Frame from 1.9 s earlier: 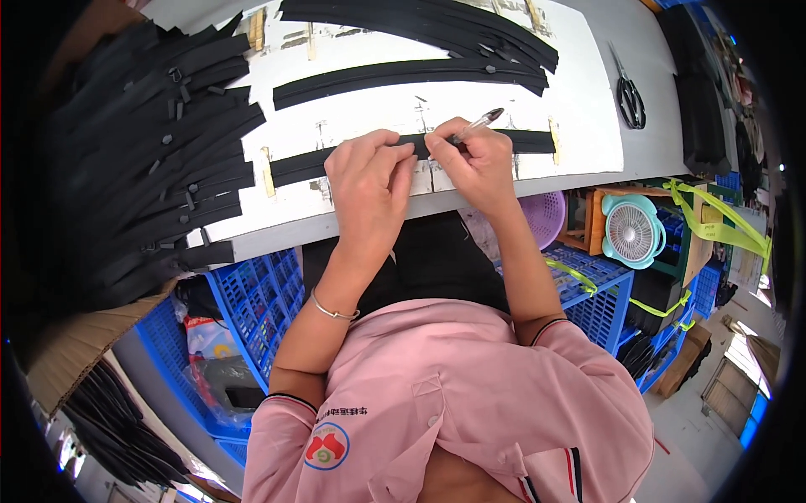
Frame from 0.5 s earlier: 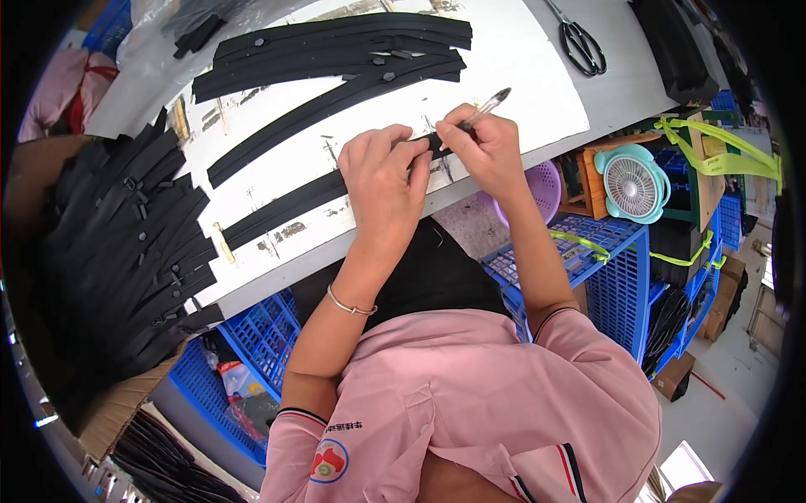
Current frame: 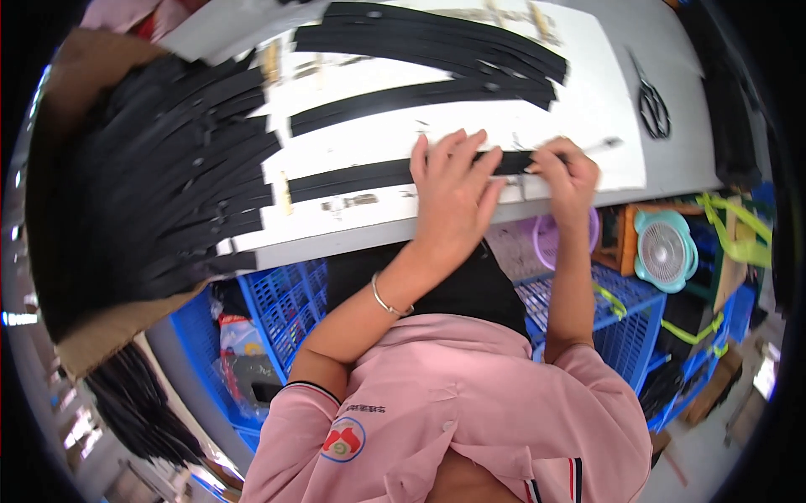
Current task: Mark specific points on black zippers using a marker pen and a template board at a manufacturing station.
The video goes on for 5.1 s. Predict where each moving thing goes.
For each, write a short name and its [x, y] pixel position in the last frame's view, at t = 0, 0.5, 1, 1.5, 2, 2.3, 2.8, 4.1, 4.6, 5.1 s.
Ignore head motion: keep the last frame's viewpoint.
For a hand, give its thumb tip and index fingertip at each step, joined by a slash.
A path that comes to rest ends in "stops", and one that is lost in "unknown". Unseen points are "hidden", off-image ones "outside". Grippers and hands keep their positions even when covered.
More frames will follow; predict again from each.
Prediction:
clear marker pen: [579, 152] [600, 157] [628, 246] outside [554, 248] [495, 134] [513, 202] [501, 169] [388, 155] [392, 155]
black zipper: [422, 170] [415, 112] [422, 129] [422, 129] [422, 129] [418, 87] [419, 50] stops
black zipper: hidden hidden [206, 186] [213, 172] [209, 172] [211, 168] [310, 177] [391, 171] [383, 175] [382, 174]
left hand: [494, 186]/[492, 159] [460, 138]/[454, 107] [246, 174]/[238, 160] [245, 161]/[238, 149] [244, 151]/[239, 149] [258, 155]/[246, 146] [414, 160]/[408, 141] [369, 220]/[330, 183] stops
right hand: [537, 152]/[533, 157] [563, 137]/[555, 133] [700, 301]/[712, 224] [551, 491]/outside [508, 221]/[497, 200] [468, 124]/[478, 95] [486, 168]/[497, 140] [443, 153]/[435, 133] [348, 165]/[352, 162] [350, 166]/[354, 165]

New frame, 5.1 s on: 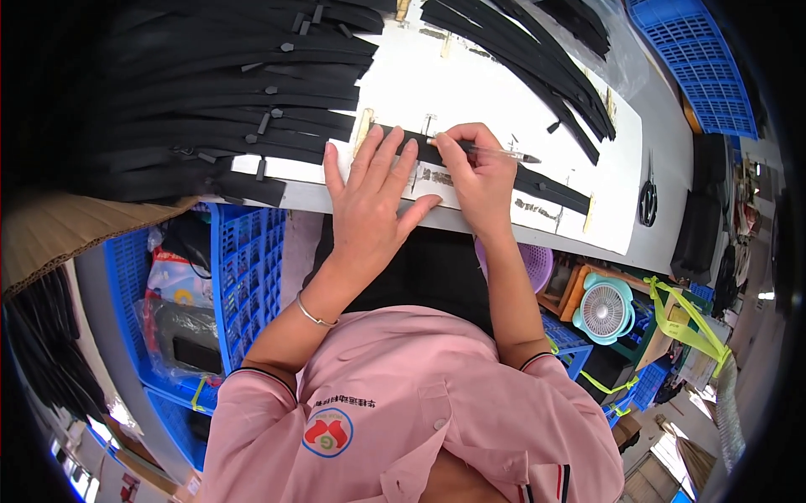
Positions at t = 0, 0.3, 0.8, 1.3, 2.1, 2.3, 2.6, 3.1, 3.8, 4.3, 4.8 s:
clear marker pen: [485, 151] [474, 154] [486, 196] [533, 205] [544, 176] [538, 177] [541, 184] [576, 199] [589, 201] stops
black zipper: [485, 165] [482, 165] [475, 166] [477, 167] [477, 169] [476, 169] [477, 168] [474, 166] stops
left hand: [429, 200]/[412, 147] [428, 200]/[410, 148] [422, 199]/[405, 149] [446, 198]/[442, 148] [490, 178]/[494, 172] [488, 178]/[494, 170] [488, 177]/[493, 169] [485, 177]/[491, 171] [538, 195]/[546, 186] stops
right hand: [439, 140]/[440, 141] [430, 150]/[432, 153] [453, 165]/[455, 149] [510, 181]/[518, 164] [512, 164]/[511, 162] [508, 163]/[508, 161] [511, 172]/[511, 175] [548, 178]/[542, 179] [571, 183]/[566, 183] [569, 183]/[566, 184] [570, 191]/[566, 192]

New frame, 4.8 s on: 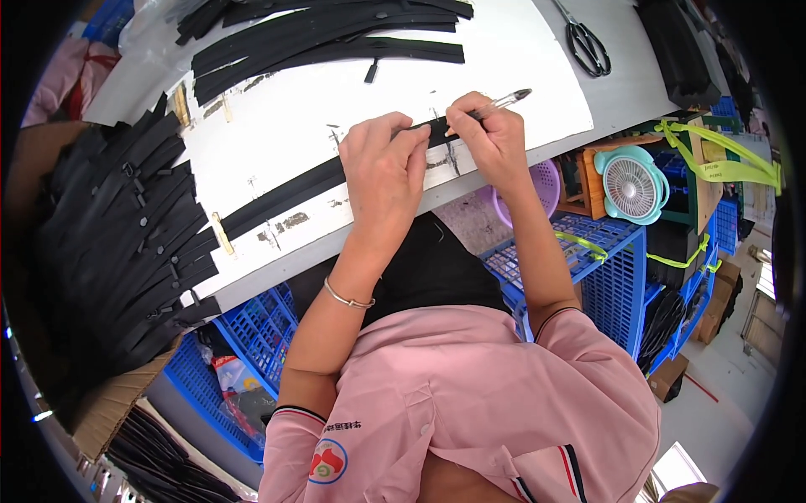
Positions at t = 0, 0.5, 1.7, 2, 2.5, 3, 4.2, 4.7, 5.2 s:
clear marker pen: [489, 109] [488, 106] [520, 102] [474, 156] [502, 172] [509, 161] [310, 181] [376, 153] [396, 132]
black zipper: [353, 166] [351, 164] [328, 84] stops
black zipper: hidden hidden [139, 226] [286, 188] [347, 154] [348, 168] stops
left hand: [421, 144]/[424, 133] [419, 150]/[416, 128] [181, 193]/[179, 185] [376, 166]/[377, 145] [345, 216]/[306, 177] [312, 245]/[269, 213] [314, 241]/[263, 211] [314, 241]/[263, 213] [324, 239]/[260, 206]
right hand: [449, 114]/[450, 117] [456, 118]/[453, 127] [473, 94]/[468, 93] [442, 130]/[448, 103] [489, 147]/[484, 121] [491, 137]/[487, 116] [278, 202]/[283, 200] [328, 165]/[330, 170] [358, 142]/[365, 144]

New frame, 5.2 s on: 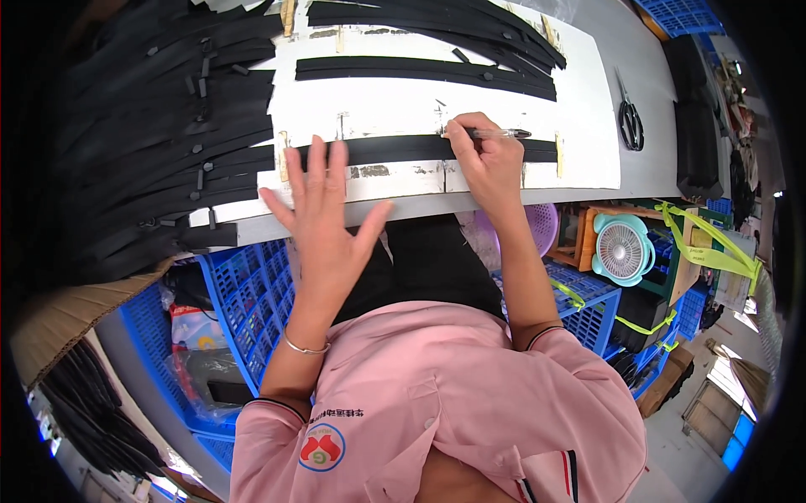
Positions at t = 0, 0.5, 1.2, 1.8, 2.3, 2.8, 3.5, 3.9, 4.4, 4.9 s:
clear marker pen: [486, 133] [484, 142] [569, 145] [551, 145] [550, 149] [583, 163] [580, 153] [577, 152] [503, 199] [553, 191]
black zipper: [423, 147] [426, 148] [432, 148] [426, 150] [426, 151] [425, 148] [432, 75] stops
black zipper: hidden hidden hidden hidden hidden hidden hidden [168, 156] [360, 148] [427, 145]
left hand: [382, 204]/[336, 146] [433, 197]/[419, 152] [425, 194]/[417, 152] [504, 156]/[505, 146] [501, 156]/[504, 146] [483, 183]/[481, 141] [233, 167]/[244, 122] [246, 122]/[249, 110] [473, 177]/[482, 141] [365, 196]/[330, 149]
right hand: [450, 128]/[452, 133] [451, 139]/[449, 144] [541, 133]/[531, 135] [523, 133]/[518, 136] [523, 144]/[517, 146] [557, 148]/[549, 149] [552, 137]/[544, 136] [551, 131]/[542, 126] [489, 178]/[507, 150] [542, 175]/[546, 156]

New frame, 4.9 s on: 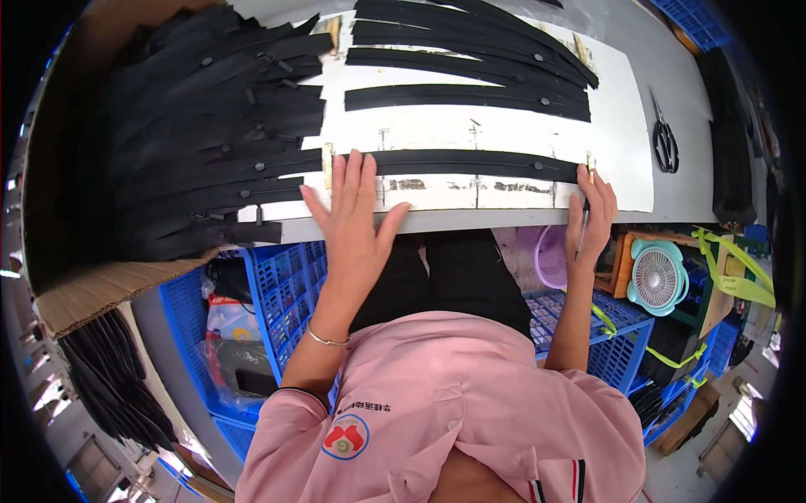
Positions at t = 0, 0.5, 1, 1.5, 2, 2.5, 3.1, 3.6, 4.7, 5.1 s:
clear marker pen: [586, 211] [488, 158] [430, 146] [425, 155] [532, 142] [518, 146] [516, 151] [592, 164] [577, 164] [607, 175]
right hand: [575, 195]/[579, 176] [445, 151]/[438, 144] [393, 150]/[396, 146] [391, 163]/[395, 163] [494, 141]/[487, 142] [483, 143]/[485, 148] [482, 156]/[482, 159] [553, 155]/[542, 157] [555, 165]/[550, 168] [577, 166]/[568, 171]

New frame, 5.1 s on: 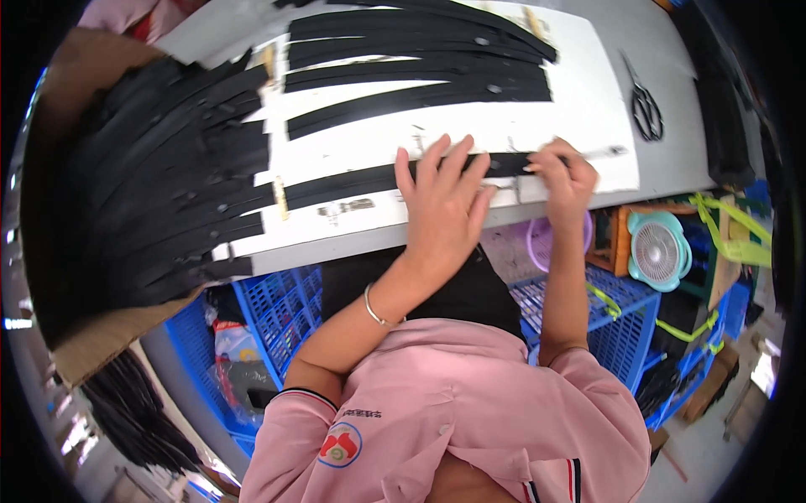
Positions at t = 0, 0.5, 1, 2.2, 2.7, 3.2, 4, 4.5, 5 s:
clear marker pen: [577, 157] [586, 157] [582, 150] [526, 211] [545, 212] [502, 198] [382, 171] [374, 179] [479, 152]
black zipper: [418, 174] [414, 105] stops
black zipper: hidden [187, 215] [189, 222] [427, 163] [399, 181] [380, 184] [370, 188] [381, 185] [391, 181]
left hand: [487, 195]/[483, 161] [447, 134]/[441, 97] [232, 173]/[228, 165] [438, 167]/[437, 141] [379, 228]/[353, 182] [364, 232]/[327, 190] [368, 233]/[330, 190] [367, 233]/[331, 190] [378, 239]/[333, 189]
right hand: [541, 153]/[532, 159] [555, 143]/[545, 145] [546, 141]/[538, 140] [519, 186]/[528, 164] [544, 182]/[545, 165] [456, 169]/[451, 153] [342, 173]/[346, 171] [344, 191]/[350, 189] [436, 149]/[438, 156]

